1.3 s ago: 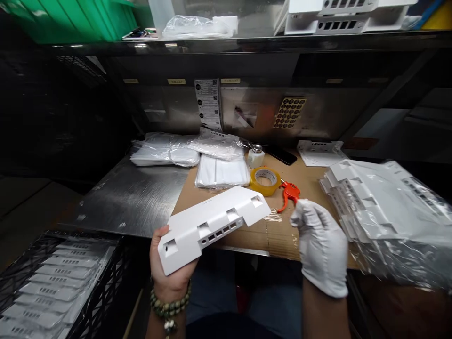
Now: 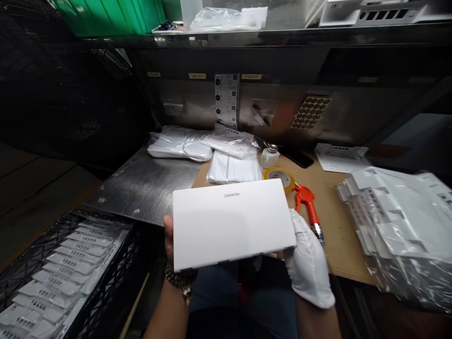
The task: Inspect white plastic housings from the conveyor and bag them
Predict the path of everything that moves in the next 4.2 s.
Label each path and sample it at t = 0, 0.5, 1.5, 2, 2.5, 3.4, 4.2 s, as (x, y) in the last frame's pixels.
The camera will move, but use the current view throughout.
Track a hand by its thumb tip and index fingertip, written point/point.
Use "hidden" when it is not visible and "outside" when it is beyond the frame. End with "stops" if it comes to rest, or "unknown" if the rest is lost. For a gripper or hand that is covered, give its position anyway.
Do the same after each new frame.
white plastic housing: (232, 224) (235, 225) (263, 229) (269, 233) (250, 214) (238, 206) (223, 215)
small white wipe: hidden hidden hidden hidden (298, 218) (279, 230) (302, 211)
left hand: (163, 217)/(190, 201) (166, 215)/(198, 202) (222, 236)/(234, 229) (195, 203)/(211, 192) (222, 200)/(241, 196) (203, 192)/(224, 180) (176, 200)/(199, 201)
right hand: (284, 225)/(282, 211) (282, 231)/(282, 215) (318, 219)/(307, 233) unknown

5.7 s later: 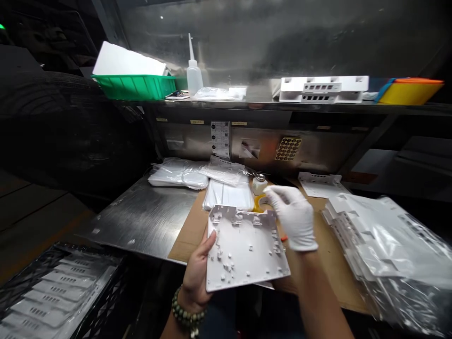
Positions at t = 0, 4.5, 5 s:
white plastic housing: (244, 247) (318, 263) (265, 219)
left hand: (218, 232)/(220, 219) (235, 200)/(226, 193) (234, 199)/(230, 196)
right hand: (268, 193)/(270, 189) (368, 289)/(347, 273) (288, 235)/(283, 226)

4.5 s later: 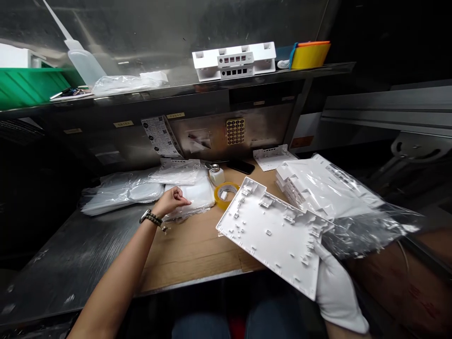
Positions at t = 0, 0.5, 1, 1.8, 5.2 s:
white plastic housing: (275, 234) (219, 212) (219, 210) (225, 202) hidden
left hand: (192, 202)/(181, 197) (193, 199)/(187, 198) (174, 184)/(185, 174) (192, 183)/(200, 184) unknown
right hand: (312, 240)/(298, 232) (240, 222)/(239, 212) (235, 219)/(236, 214) (243, 220)/(247, 211) unknown

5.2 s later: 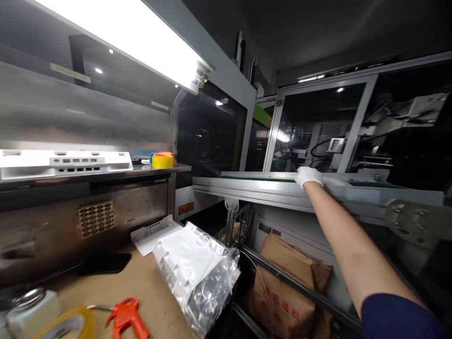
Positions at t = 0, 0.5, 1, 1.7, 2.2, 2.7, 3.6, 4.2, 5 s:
white plastic housing: hidden hidden (191, 207) hidden hidden outside outside outside outside
right hand: (297, 168)/(296, 171) (325, 161)/(332, 168) (221, 191)/(218, 191) outside outside outside outside outside outside

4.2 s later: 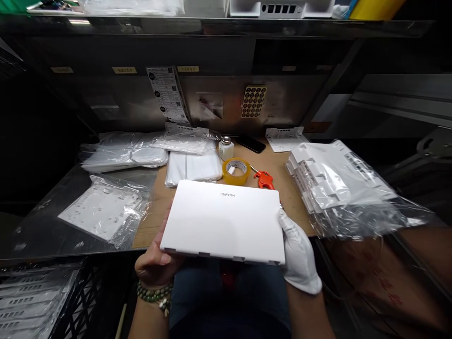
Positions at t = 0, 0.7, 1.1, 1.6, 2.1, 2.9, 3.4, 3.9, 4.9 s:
white plastic housing: (225, 222) (222, 228) (219, 219) (217, 215) (177, 201) (177, 198) (175, 201) (164, 206) (164, 208)
small white wipe: hidden hidden hidden hidden (228, 168) (159, 251) (181, 234) (232, 141) (227, 175)
left hand: (162, 255)/(177, 212) (172, 212)/(180, 208) (167, 223)/(172, 219) (142, 216)/(163, 206) (137, 214)/(152, 195) (148, 200)/(170, 182) (144, 205)/(160, 186) (132, 213)/(138, 189) (110, 225)/(115, 205)
right hand: (279, 211)/(263, 209) (271, 222)/(260, 213) (266, 221)/(259, 208) (264, 227)/(258, 219) (234, 170)/(234, 172) (172, 250)/(160, 247) (190, 237)/(179, 233) (231, 139)/(231, 141) (227, 173)/(226, 170)

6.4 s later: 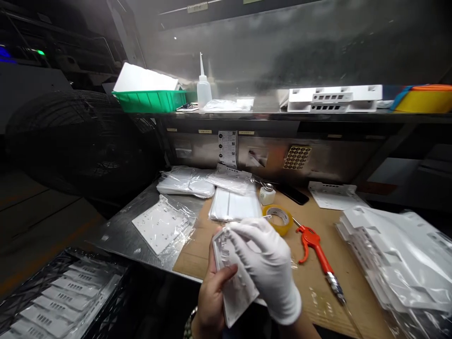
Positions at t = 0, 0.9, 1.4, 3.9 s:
white plastic housing: (233, 278) (237, 259) (227, 259) hidden
orange air blow gun: (313, 244) (313, 244) (309, 243) (326, 240)
left hand: (233, 262)/(215, 235) (201, 252)/(223, 232) (195, 253)/(211, 228) unknown
right hand: (238, 235)/(234, 226) (278, 211)/(277, 212) (309, 236)/(313, 233) (316, 235)/(323, 225)

